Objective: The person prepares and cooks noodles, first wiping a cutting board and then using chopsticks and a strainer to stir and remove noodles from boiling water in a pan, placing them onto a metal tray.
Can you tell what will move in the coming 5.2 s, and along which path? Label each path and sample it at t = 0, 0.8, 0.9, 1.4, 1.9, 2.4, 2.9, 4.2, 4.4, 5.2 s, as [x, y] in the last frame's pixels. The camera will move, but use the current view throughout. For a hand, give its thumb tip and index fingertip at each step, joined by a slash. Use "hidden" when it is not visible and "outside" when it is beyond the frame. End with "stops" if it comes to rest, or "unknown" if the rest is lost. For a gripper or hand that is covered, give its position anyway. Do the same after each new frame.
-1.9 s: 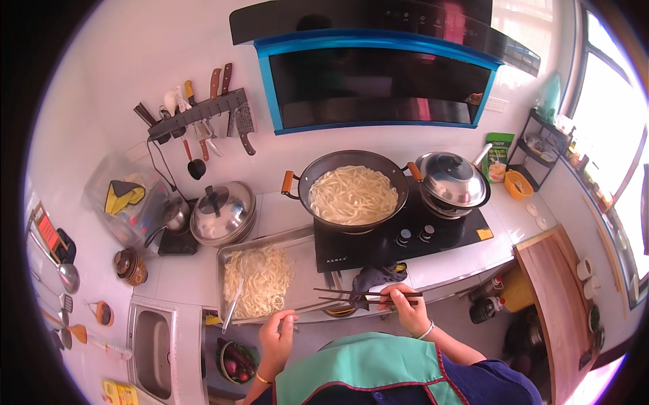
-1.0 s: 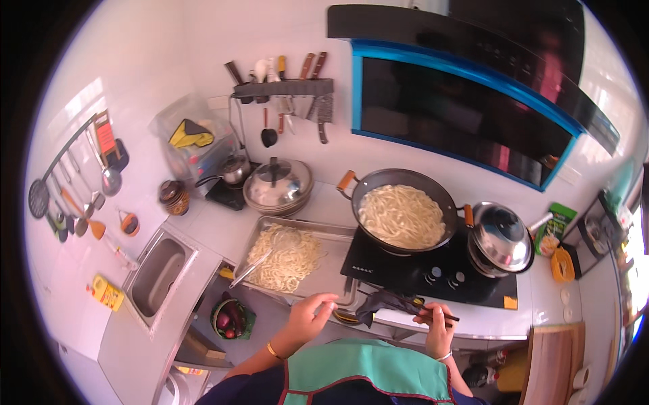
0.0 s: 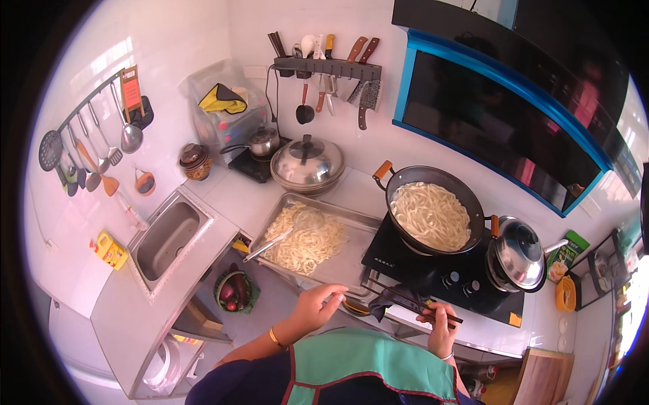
pair of long dark wooden chopsticks: [414, 303] [421, 309] [423, 310] [458, 305] [488, 262] [473, 255] [477, 236] [457, 204] [469, 203] [475, 224]
left hand: [340, 297]/[344, 290] [340, 295]/[344, 288] [341, 294]/[345, 287] [345, 291]/[349, 286] [374, 247]/[377, 241] [355, 234]/[359, 230] [345, 230]/[348, 227] [326, 236]/[329, 232] [323, 239]/[326, 235] unknown
right hand: [443, 308]/[432, 308] [440, 314]/[431, 311] [443, 316]/[434, 313] [479, 316]/[470, 312] [512, 275]/[506, 268] [499, 265]/[490, 262] [495, 250]/[490, 244] [456, 201]/[455, 205] [474, 201]/[473, 205] [477, 230]/[475, 227]

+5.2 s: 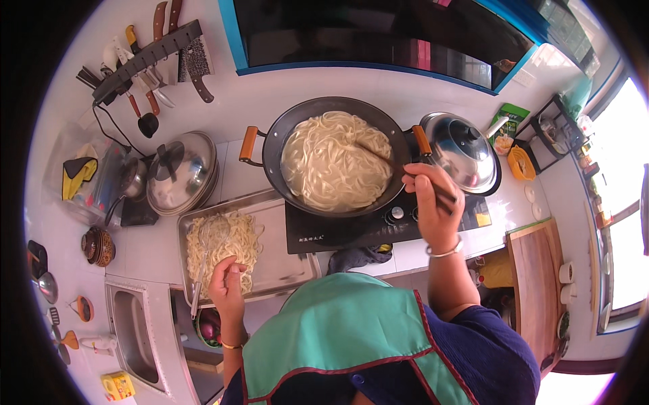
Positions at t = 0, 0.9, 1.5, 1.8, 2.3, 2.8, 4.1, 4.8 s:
pair of long dark wooden chopsticks: [403, 172] [379, 204] [368, 209] [365, 212] [382, 337] outside outside outside
right hand: [409, 180]/[404, 175] [378, 248]/[378, 233] [373, 251]/[371, 238] [367, 260]/[365, 245] [386, 366]/[385, 366] outside outside outside

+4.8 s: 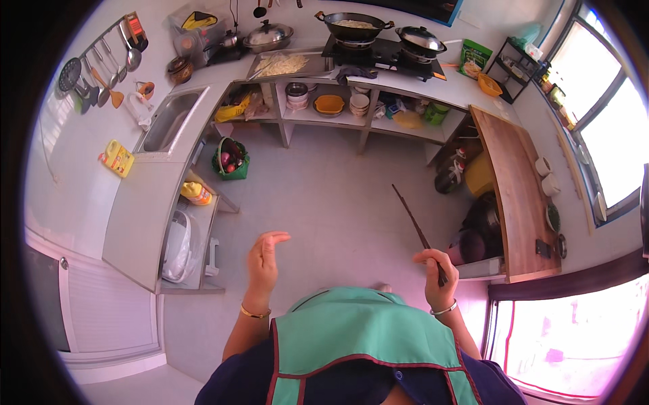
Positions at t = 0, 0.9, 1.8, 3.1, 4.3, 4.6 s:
pair of long dark wooden chopsticks: [419, 233] [382, 221] [455, 232] [546, 229] hidden hidden
left hand: [268, 237]/[284, 240] [244, 233]/[263, 236] [327, 200]/[340, 211] [522, 162]/[520, 169] [526, 157]/[528, 158] [522, 152]/[524, 153]
right hand: [430, 258]/[425, 254] [394, 249]/[389, 245] [457, 258]/[454, 254] [550, 245]/[549, 242] [568, 180]/[568, 177] [577, 201]/[573, 200]

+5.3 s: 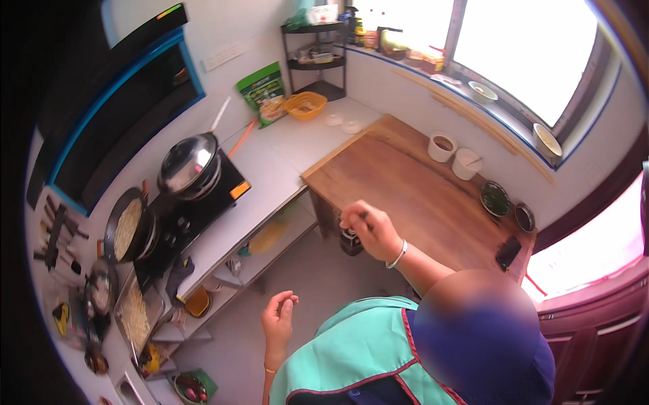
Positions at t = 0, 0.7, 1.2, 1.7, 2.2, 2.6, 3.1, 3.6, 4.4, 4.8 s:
pair of long dark wooden chopsticks: hidden [471, 135] [482, 129] [452, 189] [427, 227] [430, 224] [434, 218] [435, 214] [439, 216] [436, 222]
white enamel bowl with blue rim: [483, 92] [483, 92] [482, 92] [440, 171] [411, 225] stops
garlic bulb: [481, 90] [481, 90] [478, 91] [436, 169] [408, 225] [410, 218] [425, 204] [422, 203] [411, 214] [416, 214]
left hand: [289, 301]/[291, 293] [399, 181]/[402, 179] [470, 90]/[465, 91] [422, 180]/[423, 173] [390, 231]/[387, 219] [399, 226]/[400, 218] [419, 210]/[423, 204] [417, 208]/[421, 206] [410, 199]/[416, 212] [417, 203]/[420, 218]
right hand: [351, 218]/[346, 217] [488, 107]/[486, 110] [491, 95]/[490, 101] [449, 186]/[451, 188] [426, 225]/[426, 223] [408, 225]/[409, 218] [420, 219]/[425, 208] stops

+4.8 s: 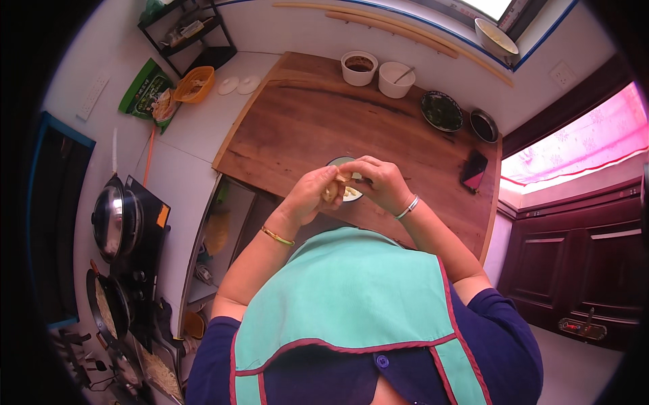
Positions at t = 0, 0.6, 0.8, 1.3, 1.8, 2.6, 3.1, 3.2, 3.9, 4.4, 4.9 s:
pair of long dark wooden chopsticks: [365, 183] [373, 186] [357, 165] [373, 189] [362, 165] [371, 186] [359, 170] [357, 167] [367, 202] stops
garlic bulb: [332, 189] [335, 181] [323, 183] [331, 179] [319, 186] [330, 162] [333, 166] [333, 169] [330, 172] [332, 178] [323, 176]
left hand: [333, 166]/[344, 182] [338, 172]/[348, 177] [322, 171]/[329, 178] [331, 160]/[337, 173] [318, 165]/[328, 172] [327, 162]/[333, 151] [333, 172]/[339, 165] [334, 173]/[339, 167] [332, 177]/[334, 171] [333, 178]/[335, 176] [328, 182]/[326, 172]
right hand: [349, 181]/[345, 170] [344, 153]/[341, 164] [344, 167]/[347, 165] [339, 167]/[338, 166] [348, 171]/[349, 165] [346, 157]/[347, 160] [341, 173]/[342, 164] [341, 175]/[344, 168] [336, 177]/[341, 174] [338, 177]/[343, 179] [339, 167]/[338, 167]

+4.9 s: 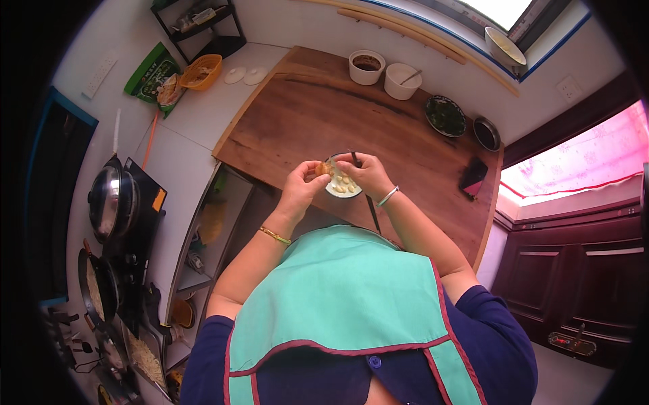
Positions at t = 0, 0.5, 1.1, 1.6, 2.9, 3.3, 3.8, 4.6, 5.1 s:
pair of long dark wooden chopsticks: [367, 194] [365, 194] [362, 195] [364, 193] [427, 309] [410, 304] [382, 272] [386, 270] [379, 222]
garlic bulb: [322, 169] [322, 163] [330, 164] [342, 185] [385, 285] [389, 276] [373, 249] [355, 234] [337, 191]
left hand: [327, 175]/[326, 166] [319, 165]/[323, 162] [331, 171]/[332, 158] [345, 188]/[349, 180] [388, 284]/[394, 276] [395, 275]/[401, 267] [378, 247]/[380, 246] [351, 245]/[354, 227] [329, 196]/[333, 186]
right hand: [340, 162]/[338, 162] [336, 167]/[340, 167] [335, 158]/[335, 167] [350, 183]/[354, 182] [433, 274]/[428, 276] [415, 273]/[411, 267] [407, 252]/[408, 247] [357, 242]/[361, 230] [348, 193]/[347, 190]

